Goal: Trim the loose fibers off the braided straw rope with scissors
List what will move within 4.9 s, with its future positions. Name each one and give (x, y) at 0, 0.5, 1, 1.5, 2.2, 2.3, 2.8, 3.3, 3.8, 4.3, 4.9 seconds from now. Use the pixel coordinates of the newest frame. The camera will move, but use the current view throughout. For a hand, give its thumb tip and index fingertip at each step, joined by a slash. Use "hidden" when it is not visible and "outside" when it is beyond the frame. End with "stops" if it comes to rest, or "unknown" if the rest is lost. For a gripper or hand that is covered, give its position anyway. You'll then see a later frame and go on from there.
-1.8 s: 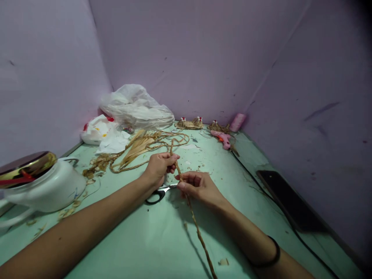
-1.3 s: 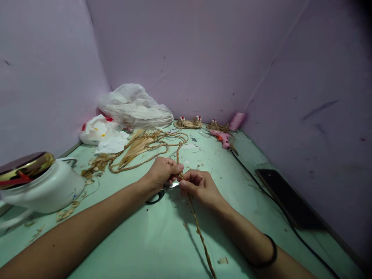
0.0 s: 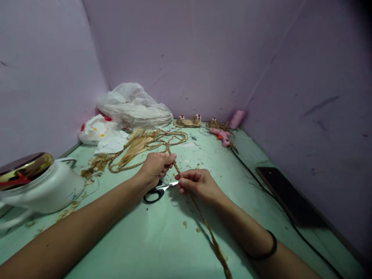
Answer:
long braided straw rope: (175, 164) (175, 157) (177, 162) (171, 155) (171, 157) (171, 156) (173, 155) (171, 157) (168, 155) (171, 154) (171, 156)
left hand: (178, 155)/(172, 163) (187, 167)/(176, 173) (180, 153)/(177, 164) (181, 161)/(175, 169) (182, 163)/(177, 166) (182, 165)/(178, 166) (184, 165)/(180, 166) (182, 165)/(176, 169) (178, 163)/(173, 167) (184, 164)/(177, 167) (183, 163)/(175, 169)
right hand: (176, 181)/(175, 181) (176, 184)/(178, 189) (178, 178)/(178, 181) (176, 179)/(176, 182) (188, 173)/(184, 172) (190, 173)/(185, 171) (185, 174)/(181, 177) (175, 181)/(177, 184) (175, 184)/(178, 187) (183, 168)/(178, 175) (178, 179)/(177, 182)

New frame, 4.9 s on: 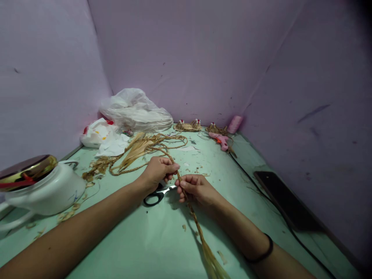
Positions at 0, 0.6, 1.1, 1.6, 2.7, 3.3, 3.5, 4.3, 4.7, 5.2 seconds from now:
long braided straw rope: (171, 160) (169, 155) (172, 162) (167, 159) (169, 160) (171, 159) (166, 164) (174, 163) (165, 154) (165, 154)
left hand: (183, 167)/(175, 172) (177, 158)/(171, 165) (183, 171)/(176, 177) (178, 163)/(169, 169) (180, 165)/(168, 172) (180, 164)/(170, 171) (171, 155)/(161, 163) (184, 173)/(173, 180) (175, 155)/(168, 164) (175, 158)/(169, 165)
right hand: (179, 182)/(177, 185) (179, 181)/(176, 185) (176, 187)/(179, 192) (177, 182)/(172, 182) (174, 185)/(175, 183) (175, 184)/(171, 183) (173, 189)/(170, 184) (174, 192)/(172, 200) (184, 173)/(178, 176) (176, 179)/(172, 189)

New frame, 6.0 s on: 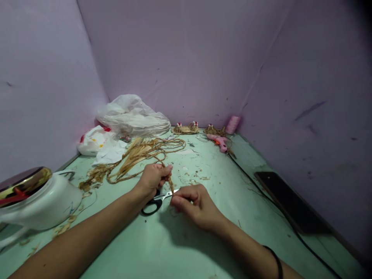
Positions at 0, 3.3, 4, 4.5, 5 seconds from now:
long braided straw rope: (158, 160) (166, 146) (166, 146) (170, 148) (157, 132)
black-handled scissors: (158, 201) (162, 140) (150, 164) stops
left hand: (176, 166)/(169, 175) (158, 148)/(157, 140) (150, 153)/(150, 159) (174, 136)/(171, 134) (155, 85)/(153, 87)
right hand: (172, 199)/(174, 213) (211, 163)/(205, 162) (207, 165)/(202, 165) unknown

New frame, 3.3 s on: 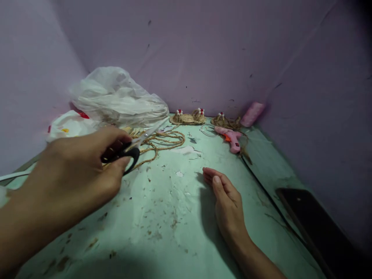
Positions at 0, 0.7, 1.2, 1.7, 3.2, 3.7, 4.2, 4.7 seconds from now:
long braided straw rope: (160, 142) (160, 142) (164, 142) (144, 122) (182, 137) (170, 136) stops
black-handled scissors: (133, 147) (114, 178) stops
short braided straw piece with frayed end: (244, 147) (244, 147) (244, 147) (244, 147) (244, 147) hidden hidden (263, 138)
left hand: (127, 159)/(129, 144) (126, 158)/(128, 165) (170, 128)/(166, 126) (137, 49)/(137, 55) (153, 159)/(157, 159) (160, 174)/(169, 176) unknown

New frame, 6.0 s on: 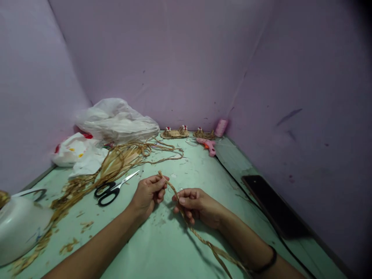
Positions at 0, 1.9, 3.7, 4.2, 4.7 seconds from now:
long braided straw rope: (158, 149) (158, 149) (157, 163) (145, 167) (145, 166)
short braided straw piece with frayed end: (189, 221) (219, 157) stops
left hand: (169, 179)/(168, 181) (127, 154)/(128, 155) (134, 161)/(143, 153) (176, 202)/(177, 203) (180, 193)/(181, 199)

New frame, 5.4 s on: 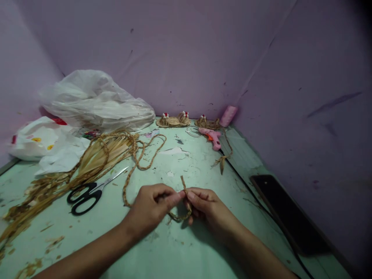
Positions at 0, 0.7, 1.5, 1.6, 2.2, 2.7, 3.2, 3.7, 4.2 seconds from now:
long braided straw rope: (136, 164) (136, 168) (139, 169) (139, 169) (140, 168) (141, 169) (141, 169) (139, 168) (137, 167)
left hand: (181, 198)/(182, 204) (174, 190)/(172, 194) (174, 211)/(175, 212) (180, 211)/(181, 207) (181, 209)/(177, 216) (181, 209)/(178, 210) (180, 207)/(175, 212) (175, 200)/(174, 206) (177, 207)/(176, 213)
right hand: (186, 193)/(179, 202) (182, 197)/(180, 206) (191, 191)/(191, 193) (193, 188)/(193, 190) (196, 184)/(197, 189) (192, 187)/(190, 185) (188, 190)/(192, 191) (191, 184)/(193, 190) (194, 185)/(196, 196)

